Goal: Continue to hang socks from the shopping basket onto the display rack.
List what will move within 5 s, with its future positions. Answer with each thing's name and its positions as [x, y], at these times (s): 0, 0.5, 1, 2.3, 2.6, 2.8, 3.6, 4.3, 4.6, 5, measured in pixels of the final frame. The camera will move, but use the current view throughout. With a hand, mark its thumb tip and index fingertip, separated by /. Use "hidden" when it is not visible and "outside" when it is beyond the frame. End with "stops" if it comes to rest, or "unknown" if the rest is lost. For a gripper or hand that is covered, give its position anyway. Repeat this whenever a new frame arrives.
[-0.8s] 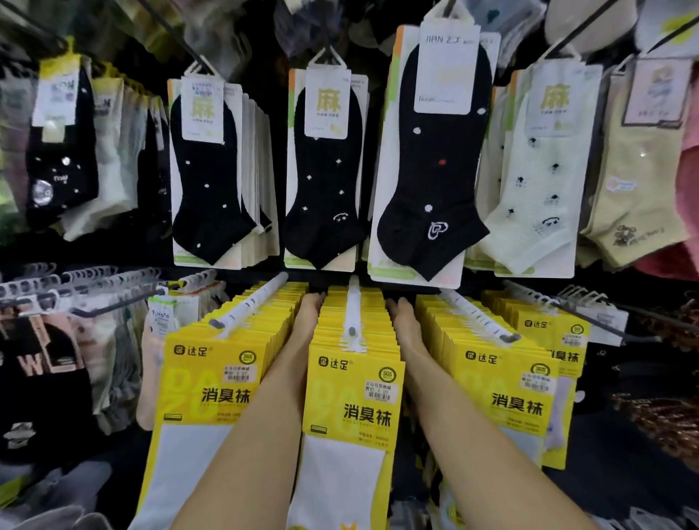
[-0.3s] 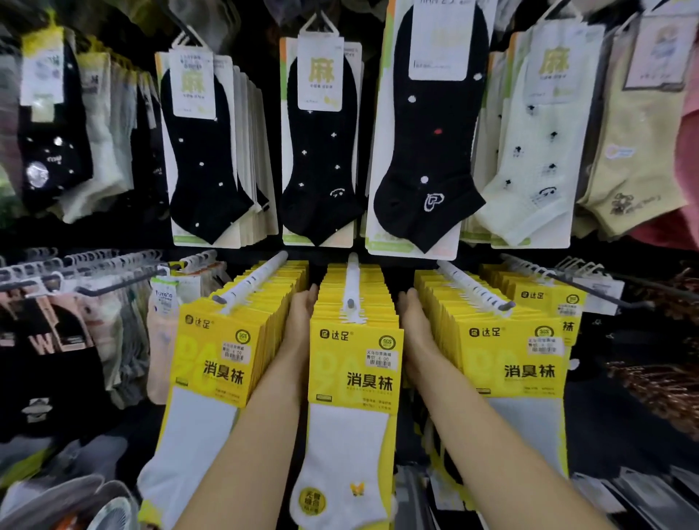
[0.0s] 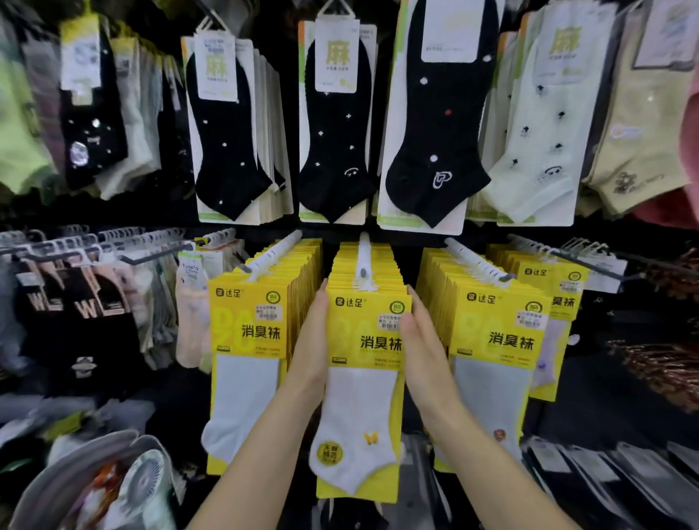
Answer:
left hand: [326, 287]/[350, 281] [330, 310]/[325, 283] [210, 313]/[212, 291] [357, 411]/[350, 367] [351, 372]/[319, 329] [358, 332]/[320, 289] [361, 389]/[341, 340] [351, 341]/[318, 309] [347, 323]/[326, 304] [336, 302]/[324, 286]
right hand: [403, 305]/[405, 281] [387, 314]/[415, 276] [281, 362]/[294, 316] [370, 414]/[383, 360] [380, 371]/[421, 316] [378, 338]/[412, 279] [378, 372]/[408, 314] [398, 322]/[415, 312] [394, 311]/[406, 315] [375, 258]/[361, 250]

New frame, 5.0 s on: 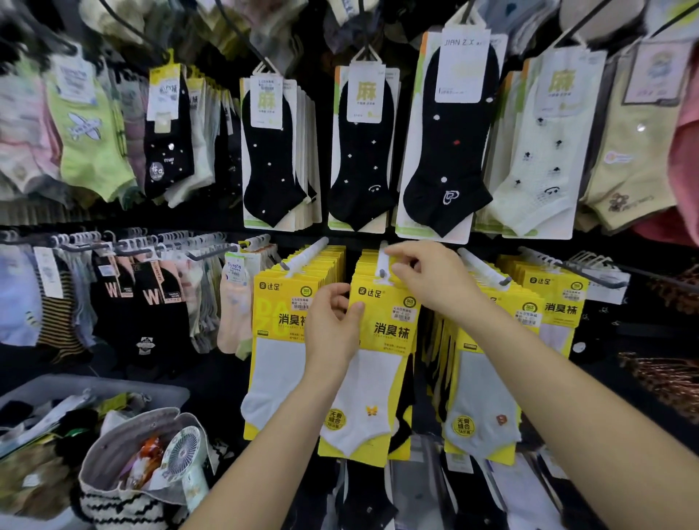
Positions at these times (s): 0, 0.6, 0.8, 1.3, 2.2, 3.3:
left hand: [358, 298]/[349, 285] [353, 291]/[355, 282] [359, 300]/[362, 290] [360, 298]/[356, 288] [367, 318]/[358, 285] [471, 407]/[461, 365]
right hand: [393, 262]/[380, 255] [383, 265]/[380, 264] [391, 271]/[387, 269] [391, 263]/[390, 265] [383, 335]/[410, 301] [491, 407]/[501, 362]

